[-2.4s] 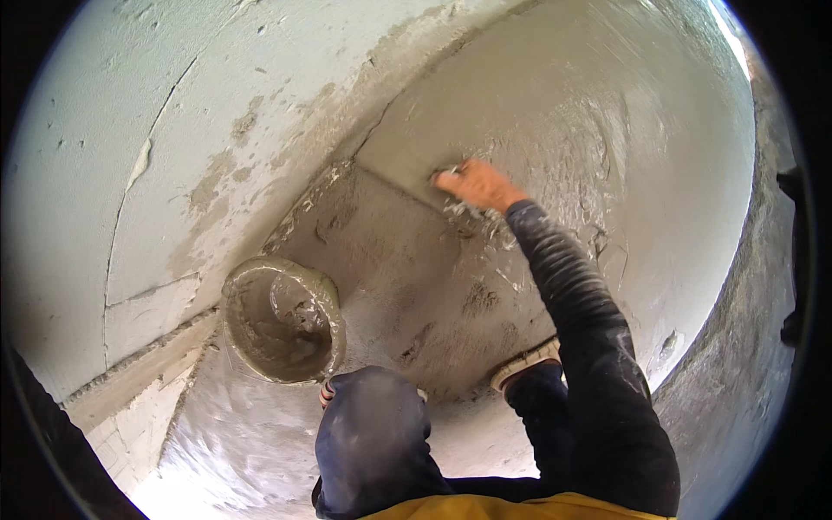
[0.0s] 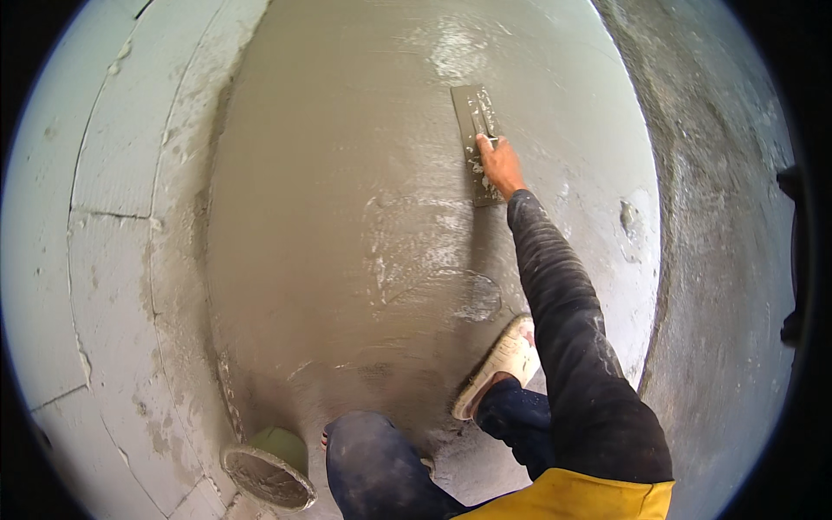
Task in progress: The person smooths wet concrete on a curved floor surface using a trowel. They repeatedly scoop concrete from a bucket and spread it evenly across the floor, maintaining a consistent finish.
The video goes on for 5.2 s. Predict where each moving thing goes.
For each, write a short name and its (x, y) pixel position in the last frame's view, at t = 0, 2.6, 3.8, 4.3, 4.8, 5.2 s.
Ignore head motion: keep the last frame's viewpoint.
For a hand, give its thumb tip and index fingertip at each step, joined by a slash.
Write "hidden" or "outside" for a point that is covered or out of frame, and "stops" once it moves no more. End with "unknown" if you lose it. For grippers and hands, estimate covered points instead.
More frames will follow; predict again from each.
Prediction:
flat metal trowel: (480, 144) (613, 222) (637, 214) (631, 224) (606, 256) (639, 283)
right hand: (481, 135)/(497, 145) (611, 234)/(619, 236) (649, 217)/(641, 226) (642, 226)/(634, 233) (616, 280)/(616, 285) (650, 289)/(643, 293)

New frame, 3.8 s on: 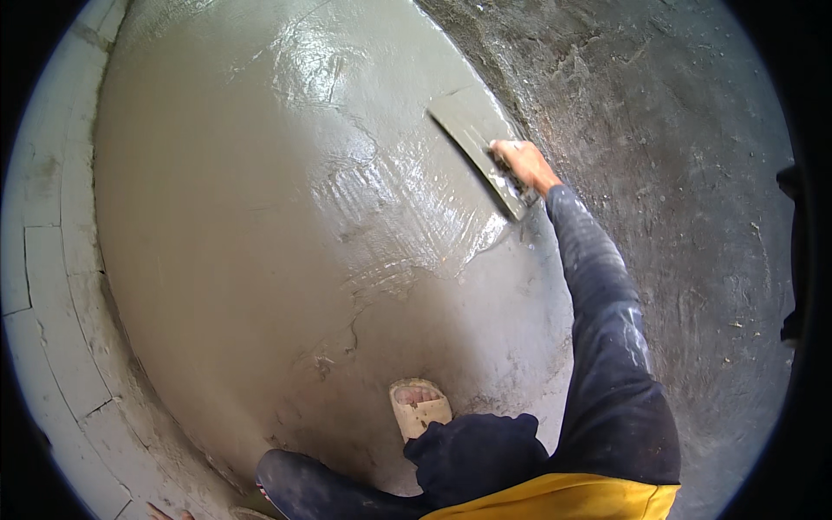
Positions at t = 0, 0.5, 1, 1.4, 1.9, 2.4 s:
flat metal trowel: (482, 152) (476, 171) (454, 235) (536, 232) (502, 197) (499, 161)
left hand: (185, 511)/(150, 507) (190, 504)/(151, 497) (193, 490)/(154, 478) (206, 500)/(167, 493) (236, 486)/(205, 474) (228, 506)/(200, 497)
right hand: (498, 147)/(501, 159) (488, 167)/(493, 176) (478, 260)/(493, 256) (551, 235)/(551, 239) (515, 202)/(519, 209) (510, 156)/(511, 170)

